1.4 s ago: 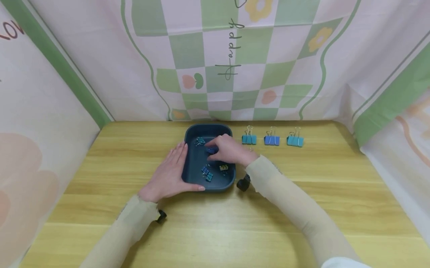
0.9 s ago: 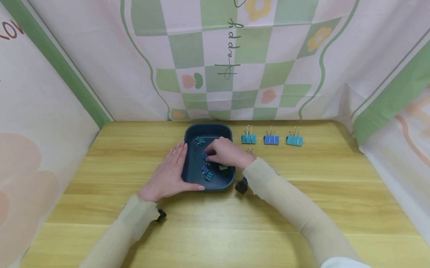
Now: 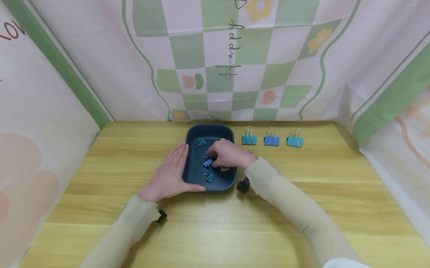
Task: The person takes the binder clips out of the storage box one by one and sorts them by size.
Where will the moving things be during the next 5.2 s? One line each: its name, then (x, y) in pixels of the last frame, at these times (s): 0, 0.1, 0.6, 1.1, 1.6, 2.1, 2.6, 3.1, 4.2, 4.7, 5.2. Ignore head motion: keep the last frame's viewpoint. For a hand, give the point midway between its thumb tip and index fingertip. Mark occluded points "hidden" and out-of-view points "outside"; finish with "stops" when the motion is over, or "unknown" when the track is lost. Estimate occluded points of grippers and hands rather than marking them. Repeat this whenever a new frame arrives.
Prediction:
medium blue binder clip: (208, 162) (207, 163) (206, 164) (206, 157) (220, 146) (245, 140) (270, 143) (277, 155) (273, 156) stops
right hand: (217, 161) (217, 162) (218, 165) (218, 159) (232, 148) (258, 143) (282, 147) (290, 157) (287, 155) (288, 145) (276, 139)

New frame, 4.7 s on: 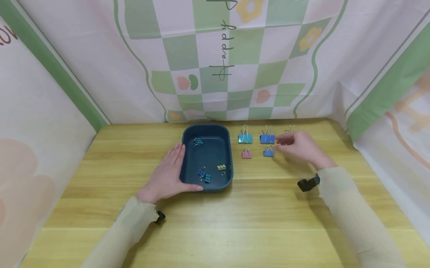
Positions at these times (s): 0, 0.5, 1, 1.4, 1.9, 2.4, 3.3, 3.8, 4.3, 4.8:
medium teal binder clip: (198, 141) (198, 141) (198, 141) (198, 141) (198, 141) (196, 143) (193, 140) (199, 127) (225, 124) (258, 128)
right hand: (284, 143) (271, 137) (243, 132) (214, 136) (204, 138) (206, 142) (202, 141) (207, 127) (234, 125) (267, 130)

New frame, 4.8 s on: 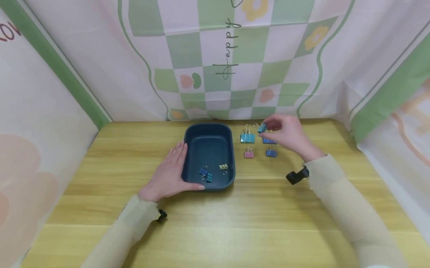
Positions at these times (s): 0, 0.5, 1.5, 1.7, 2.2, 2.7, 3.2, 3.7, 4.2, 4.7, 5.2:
medium teal binder clip: (261, 128) (291, 138) (296, 154) stops
small yellow binder clip: (223, 167) (223, 167) (223, 167) (223, 167) (223, 167) (223, 167) (223, 167) (223, 167) (223, 167) (221, 167) (214, 168)
right hand: (270, 130) (298, 138) (302, 154) (303, 148) (292, 128) (259, 135) (237, 153) (231, 165) (231, 168) (230, 168) (220, 163)

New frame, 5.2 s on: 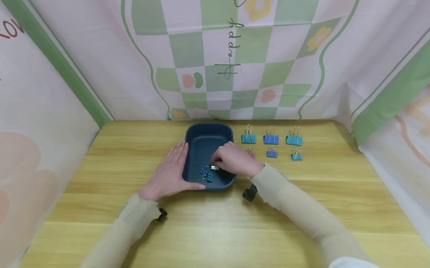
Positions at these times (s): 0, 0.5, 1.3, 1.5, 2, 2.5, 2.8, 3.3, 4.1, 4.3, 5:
small yellow binder clip: (215, 167) (213, 165) (224, 139) (232, 135) (252, 132) (254, 146) (251, 167) (252, 176) stops
right hand: (221, 163) (219, 165) (231, 140) (240, 135) (260, 132) (262, 146) (258, 165) (260, 174) (247, 159) (233, 164) (216, 178)

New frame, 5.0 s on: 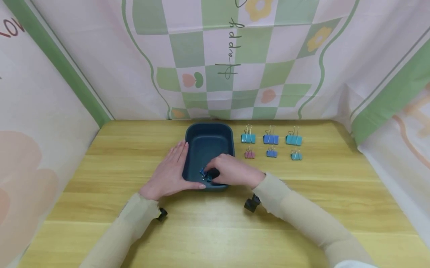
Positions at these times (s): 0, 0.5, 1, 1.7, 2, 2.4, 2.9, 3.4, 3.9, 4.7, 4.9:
small teal binder clip: (210, 178) (208, 180) (209, 180) (210, 175) (212, 171) (223, 158) (249, 147) (270, 143) (278, 154) (275, 173) (275, 173)
right hand: (216, 178) (216, 180) (217, 181) (215, 174) (217, 171) (228, 158) (254, 146) (276, 142) (286, 153) (283, 171) (283, 172)

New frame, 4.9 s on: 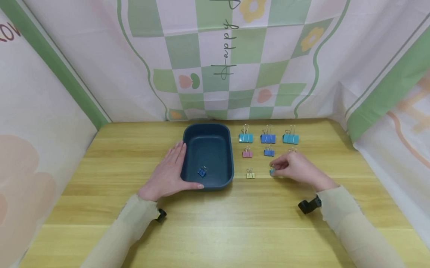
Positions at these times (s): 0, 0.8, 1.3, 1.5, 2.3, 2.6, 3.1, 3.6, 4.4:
small blue binder clip: (202, 172) (202, 172) (202, 172) (202, 172) (202, 172) (201, 173) (201, 173) (201, 170) (225, 149)
right hand: (280, 170) (262, 150) (237, 155) (231, 160) (210, 166) (209, 166) (210, 169) (211, 167) (232, 147)

